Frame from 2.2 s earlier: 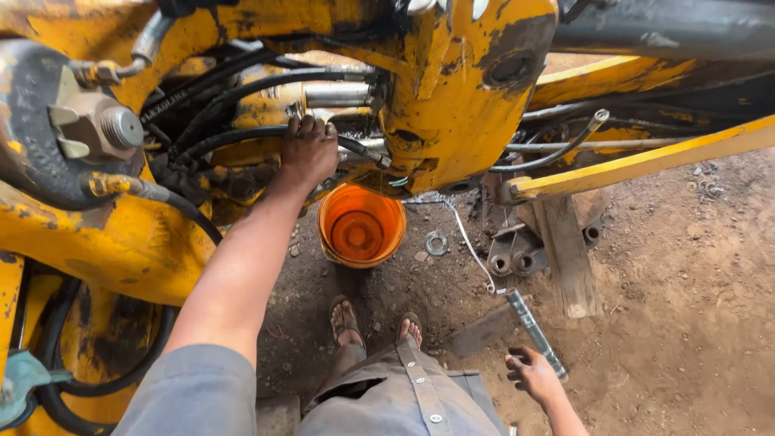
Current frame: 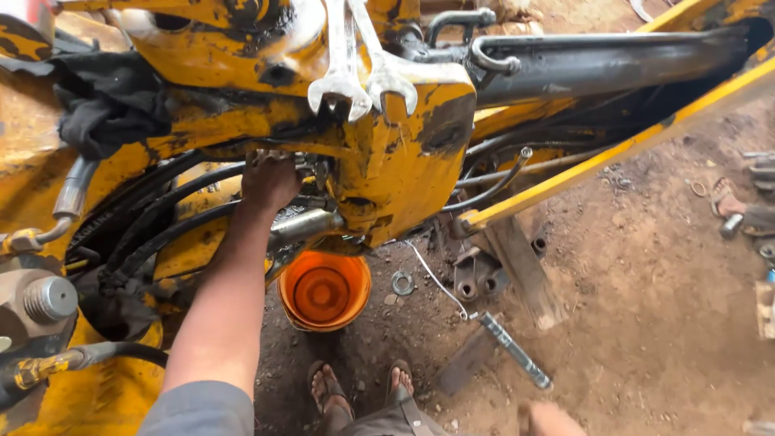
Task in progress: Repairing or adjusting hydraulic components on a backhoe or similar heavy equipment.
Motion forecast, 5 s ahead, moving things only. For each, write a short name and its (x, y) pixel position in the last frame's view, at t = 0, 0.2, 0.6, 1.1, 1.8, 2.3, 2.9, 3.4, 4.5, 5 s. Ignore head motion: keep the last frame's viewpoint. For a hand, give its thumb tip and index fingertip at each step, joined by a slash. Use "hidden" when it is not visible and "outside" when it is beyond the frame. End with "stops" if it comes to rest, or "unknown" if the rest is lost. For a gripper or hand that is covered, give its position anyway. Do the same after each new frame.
slim silver open-end wrench: (377, 56) (377, 56) (377, 56) (348, 2) (388, 13) (394, 24) (400, 34) stops
large silver open-end wrench: (337, 51) (337, 51) (337, 51) (337, 51) (337, 51) (316, 46) (323, 39) (316, 41) stops
tarnished steel open-end wrench: (351, 58) (351, 58) (351, 58) (351, 58) (351, 58) (337, 52) outside (422, 7) (347, 242) (328, 190)
left hand: (299, 171)/(291, 152) (297, 171)/(286, 151) (286, 173)/(275, 154) (284, 182)/(274, 160) (288, 179)/(276, 159) (288, 179)/(278, 155) (290, 179)/(279, 157) (288, 175)/(283, 150) (286, 153)/(288, 148) (278, 158)/(280, 157)

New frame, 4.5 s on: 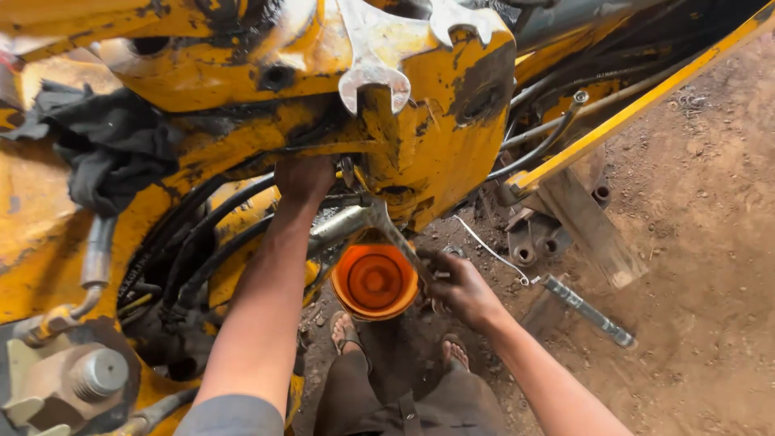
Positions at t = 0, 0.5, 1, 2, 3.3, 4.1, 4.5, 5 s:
tarnished steel open-end wrench: (401, 242) (373, 185) (366, 182) (498, 287) (376, 188) (368, 186) (370, 188) (380, 177)
left hand: (324, 152)/(325, 146) (317, 159)/(318, 157) (317, 155)/(318, 146) (328, 162)/(323, 143) (322, 158)/(323, 162) (327, 162)/(325, 162) (327, 166)/(324, 164) (313, 191)/(315, 156)
right hand: (422, 288)/(411, 259) (396, 221)/(392, 197) (373, 204)/(373, 197) (514, 272)/(504, 260) (399, 220)/(397, 202) (372, 193)/(375, 182) (383, 202)/(379, 224) (384, 194)/(386, 219)

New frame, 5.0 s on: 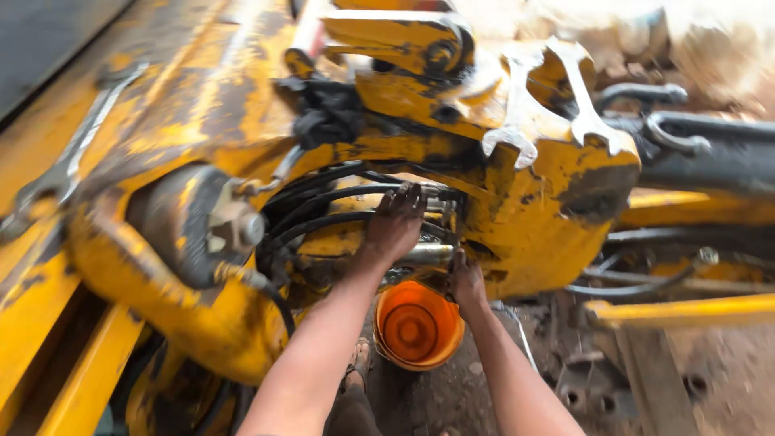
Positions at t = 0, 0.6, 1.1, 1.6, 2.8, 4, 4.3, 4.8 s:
long steel double open-end wrench: (85, 133) (85, 133) (113, 125) (102, 125) (433, 227) (238, 114) (169, 102) hidden
left hand: (406, 219)/(419, 196) (343, 171)/(333, 163) (106, 144)/(89, 135) (123, 140)/(83, 137) (432, 235)/(434, 241) (252, 142)/(240, 152) (152, 145)/(142, 141) (209, 136)/(210, 130)

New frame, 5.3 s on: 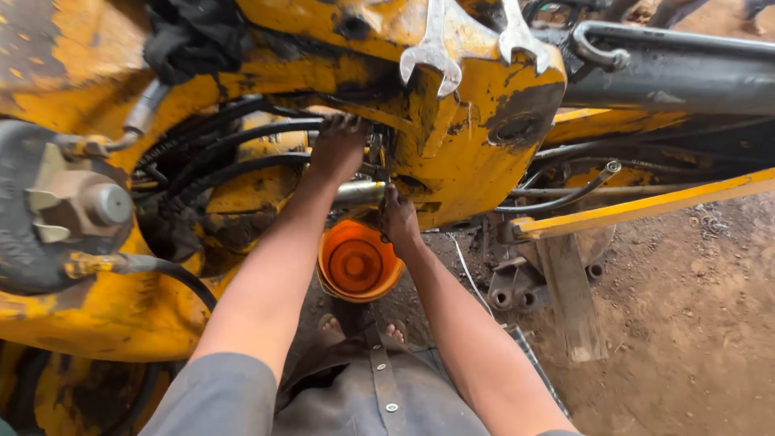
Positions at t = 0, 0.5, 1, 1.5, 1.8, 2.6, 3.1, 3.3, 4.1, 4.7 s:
left hand: (355, 136)/(364, 116) (361, 136)/(359, 123) (353, 138)/(355, 133) (363, 142)/(351, 135) (351, 127)/(354, 119) (368, 133)/(357, 127) (356, 132)/(355, 121) (356, 135)/(352, 138) (353, 130)/(354, 133) (348, 124)/(350, 120)

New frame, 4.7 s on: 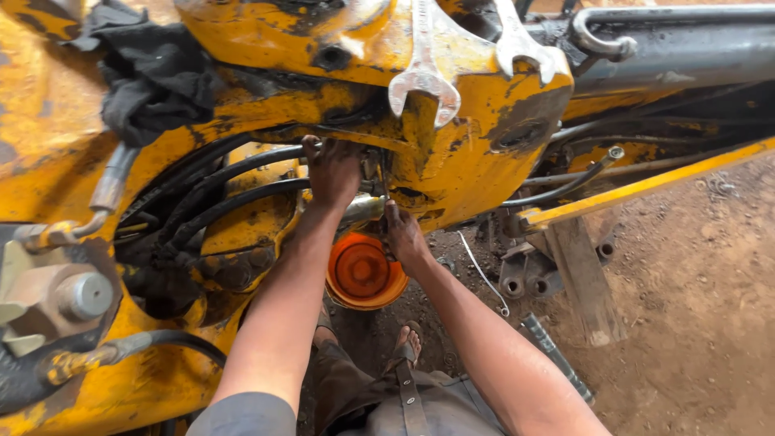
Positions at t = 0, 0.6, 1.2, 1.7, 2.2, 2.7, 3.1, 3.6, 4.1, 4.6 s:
tarnished steel open-end wrench: (386, 191) (389, 191) (388, 195) (385, 191) (383, 192) (391, 194) (396, 191) (403, 214) (396, 232) (385, 248)
left hand: (352, 151)/(353, 146) (362, 157)/(354, 163) (367, 162)/(361, 175) (361, 161)/(352, 142) (375, 148)/(357, 148) (378, 154)/(364, 136) (378, 161)/(363, 159) (381, 168)/(365, 155) (396, 206)/(370, 162) (396, 201)/(365, 168)
right hand: (392, 199)/(383, 223) (394, 201)/(385, 226) (395, 202)/(387, 228) (394, 199)/(383, 227) (395, 201)/(382, 224) (399, 201)/(389, 219) (401, 202)/(390, 226) (399, 219)/(390, 228) (388, 249)/(381, 244) (519, 202)/(511, 207)

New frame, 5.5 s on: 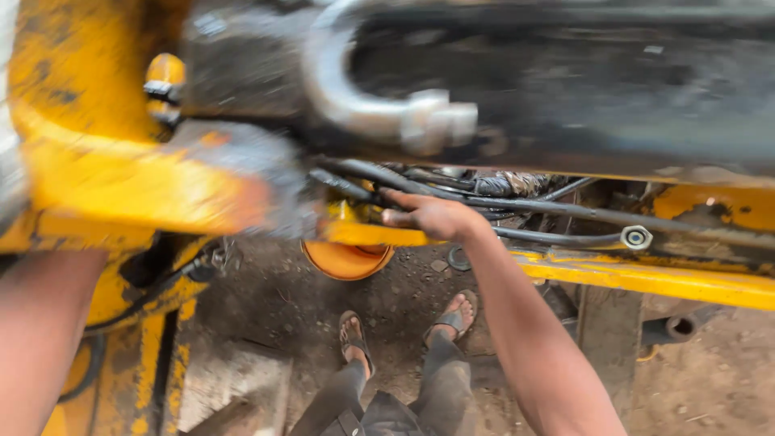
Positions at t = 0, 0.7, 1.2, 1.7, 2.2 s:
black hydraulic hose with open metal end: (545, 237) (675, 318) (607, 390) (646, 336) (678, 314)
left hand: (295, 183)/(275, 147) (242, 178)/(236, 155) (246, 176)/(260, 97) unknown
right hand: (384, 219)/(386, 188) (492, 196)/(492, 181) (425, 175)/(424, 169) (449, 193)/(440, 193) (429, 232)/(432, 211)

